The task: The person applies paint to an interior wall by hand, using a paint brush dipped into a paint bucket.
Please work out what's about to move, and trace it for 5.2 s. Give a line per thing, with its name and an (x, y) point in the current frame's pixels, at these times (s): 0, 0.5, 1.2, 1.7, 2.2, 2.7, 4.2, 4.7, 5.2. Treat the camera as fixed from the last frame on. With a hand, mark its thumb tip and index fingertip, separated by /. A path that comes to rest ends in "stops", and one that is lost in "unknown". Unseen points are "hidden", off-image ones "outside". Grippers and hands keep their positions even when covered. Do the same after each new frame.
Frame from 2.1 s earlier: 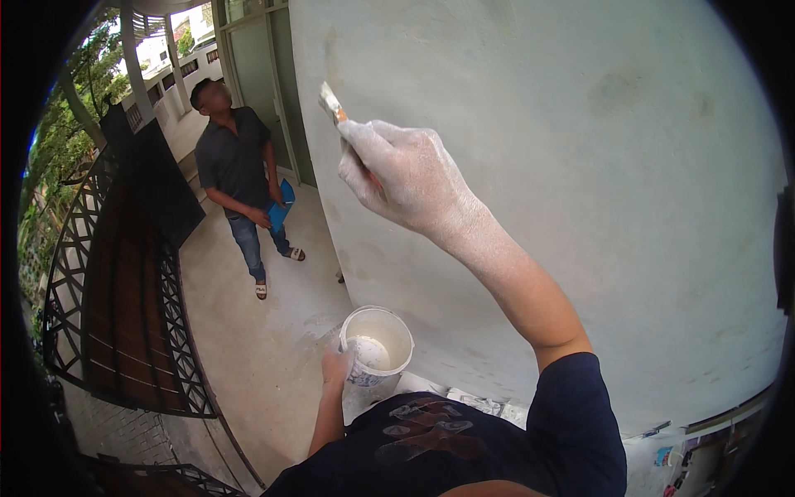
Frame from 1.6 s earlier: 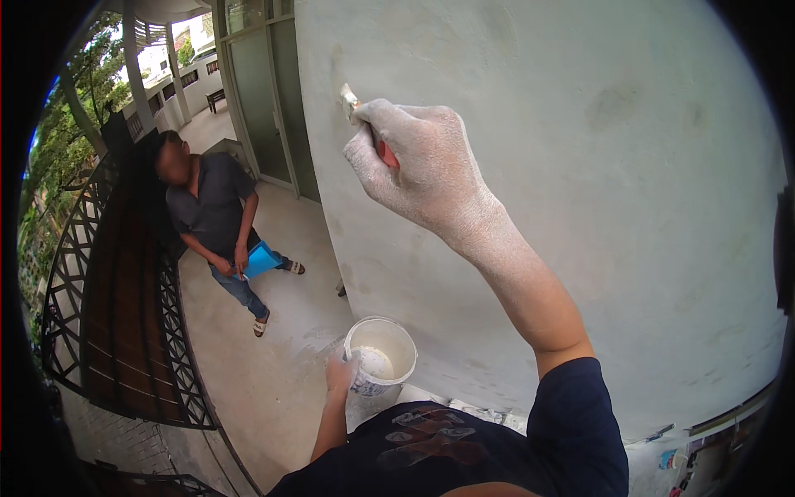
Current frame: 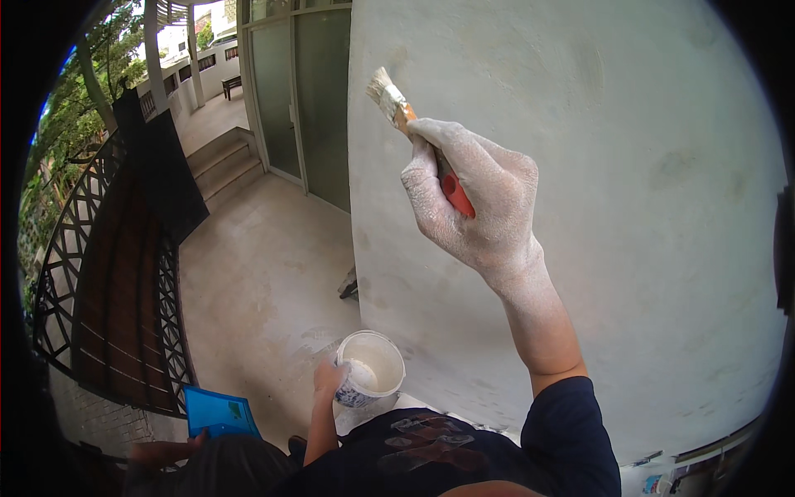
paint brush with red-tipped handle: (410, 124) (436, 122) (452, 250) (401, 383) (369, 358) (364, 368) (468, 358) (524, 296) (517, 291)
left hand: (347, 365)/(342, 354) (346, 365)/(339, 356) (338, 378)/(328, 368) (345, 390)/(324, 375) (350, 403)/(329, 388) (356, 409)/(334, 394) (363, 395)/(345, 380) stops
right hand: (417, 157)/(420, 137) (444, 146)/(437, 129) (454, 277)/(456, 257) (412, 388)/(406, 382) (370, 371)/(372, 368) (369, 385)/(367, 378) (487, 377)/(480, 359) (530, 317)/(536, 303) (512, 310)/(524, 298)

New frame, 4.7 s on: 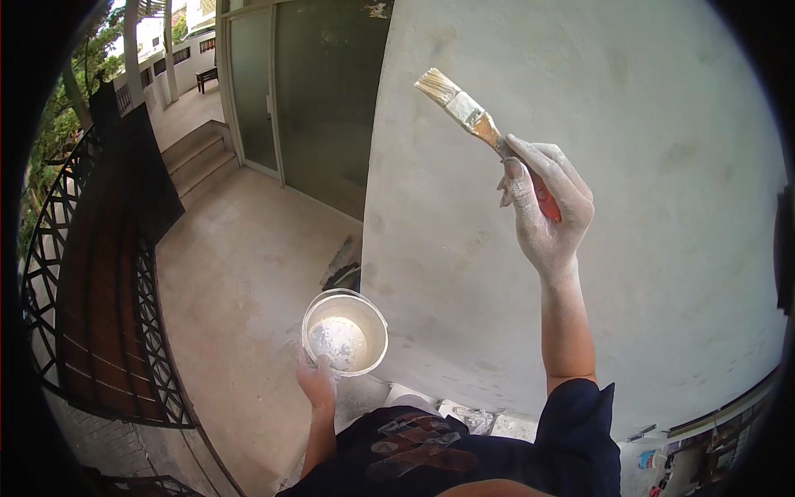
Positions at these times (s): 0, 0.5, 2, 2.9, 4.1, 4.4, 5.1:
paint brush with red-tipped handle: (487, 132) (477, 132) (449, 104) (447, 85) (438, 87) (446, 160) (406, 307)
right hand: (505, 166)/(507, 139) (477, 166)/(489, 140) (461, 142)/(467, 126) (453, 110)/(452, 89) (451, 110)/(446, 91) (454, 172)/(451, 158) (419, 318)/(414, 304)

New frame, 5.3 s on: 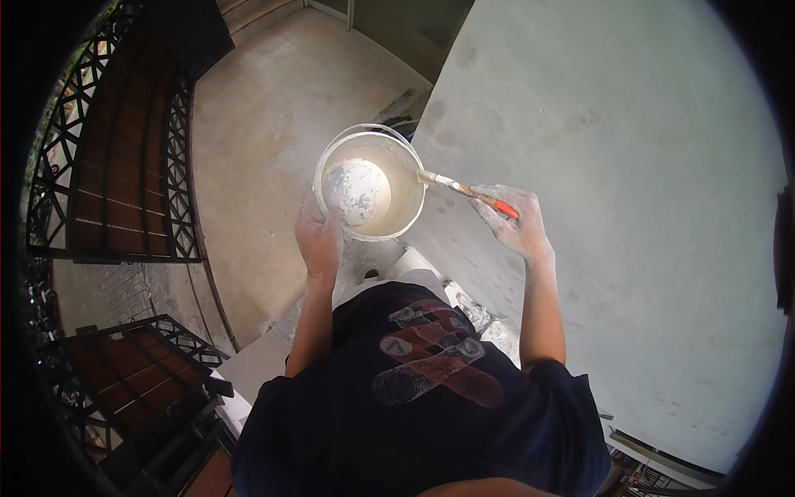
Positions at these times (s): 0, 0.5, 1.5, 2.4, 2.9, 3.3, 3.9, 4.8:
paint brush with red-tipped handle: (465, 190) (527, 164) outside hidden outside outside outside (467, 218)
left hand: (335, 210)/(317, 184) (335, 206)/(318, 181) (333, 205)/(315, 174) (335, 204)/(316, 172) (333, 205)/(317, 174) (332, 207)/(316, 178) (331, 204)/(317, 173) (318, 196)/(310, 152)
right hand: (475, 205)/(474, 189) (538, 181)/(540, 167) (579, 18)/outside unknown

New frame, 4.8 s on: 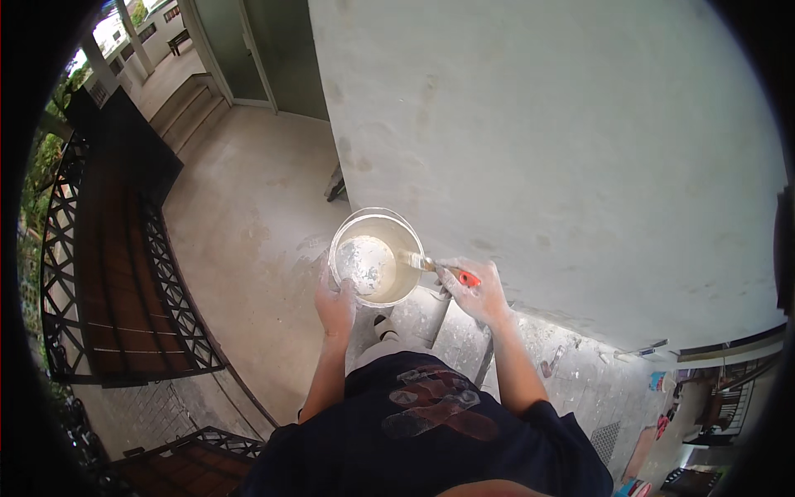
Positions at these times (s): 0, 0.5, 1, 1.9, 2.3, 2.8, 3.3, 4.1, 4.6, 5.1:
paint brush with red-tipped handle: (440, 267) (503, 334) (469, 366) (395, 297) (391, 368) (390, 375) (392, 354) (395, 314) (439, 216) (446, 120)
white paint bucket: (376, 260) (391, 257) (394, 251) (376, 290) (379, 289) (379, 280) (374, 277) (353, 267) (374, 242) (363, 218)
left hand: (347, 281)/(329, 255) (347, 263)/(337, 223) (333, 241)/(337, 202) (293, 277)/(298, 218) (313, 268)/(316, 216) (314, 261)/(316, 221) (319, 273)/(319, 239) (305, 269)/(303, 242) (332, 255)/(332, 236) (323, 231)/(327, 213)
right hand: (444, 272)/(440, 263) (513, 343)/(505, 338) (515, 403)/(484, 374) (374, 307)/(390, 306) (389, 383)/(407, 359) (386, 389)/(396, 368) (393, 380)/(403, 361) (407, 325)/(403, 313) (465, 235)/(447, 219) (485, 136)/(464, 133)

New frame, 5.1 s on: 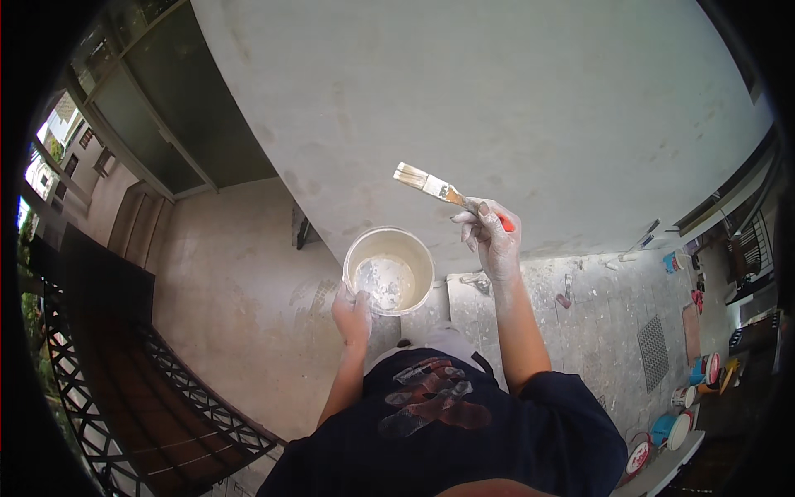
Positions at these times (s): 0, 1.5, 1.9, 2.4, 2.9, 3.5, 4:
paint brush with red-tipped handle: (455, 198) (481, 125) (480, 130) (478, 114) (489, 121) (484, 115) (507, 132)
white paint bucket: (388, 272) (379, 272) (368, 277) stops
left hand: (364, 295)/(355, 280) (355, 290)/(348, 279) (350, 294)/(342, 283) stops
right hand: (486, 204)/(466, 201) (495, 147)/(484, 134) (491, 152)/(483, 141) (490, 134)/(480, 123) (499, 141)/(489, 130) (496, 132)/(484, 123) (517, 149)/(507, 140)

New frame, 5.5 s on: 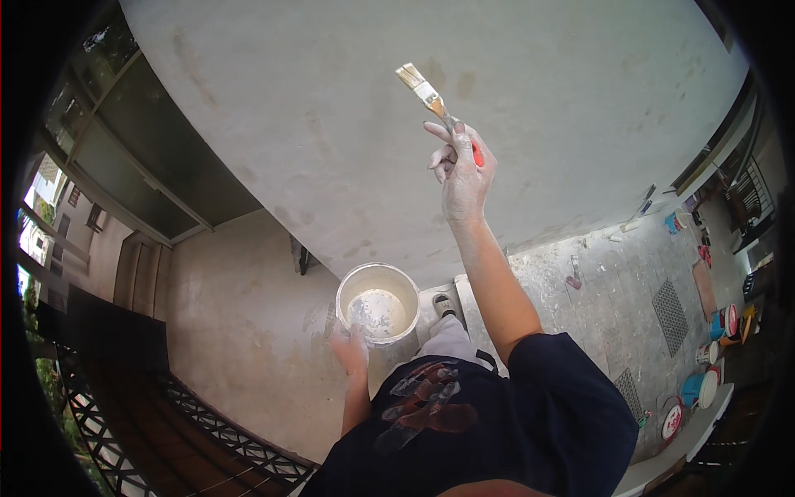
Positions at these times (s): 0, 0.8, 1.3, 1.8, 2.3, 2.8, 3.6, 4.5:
paint brush with red-tipped handle: (439, 109) (437, 126) (440, 131) (433, 111) (445, 112) (444, 112) (456, 96) (415, 313)
right hand: (462, 125)/(445, 122) (450, 138)/(437, 136) (457, 145)/(443, 142) (442, 143)/(440, 113) (453, 149)/(447, 112) (451, 135)/(444, 110) (462, 130)/(454, 103) (425, 314)/(415, 313)

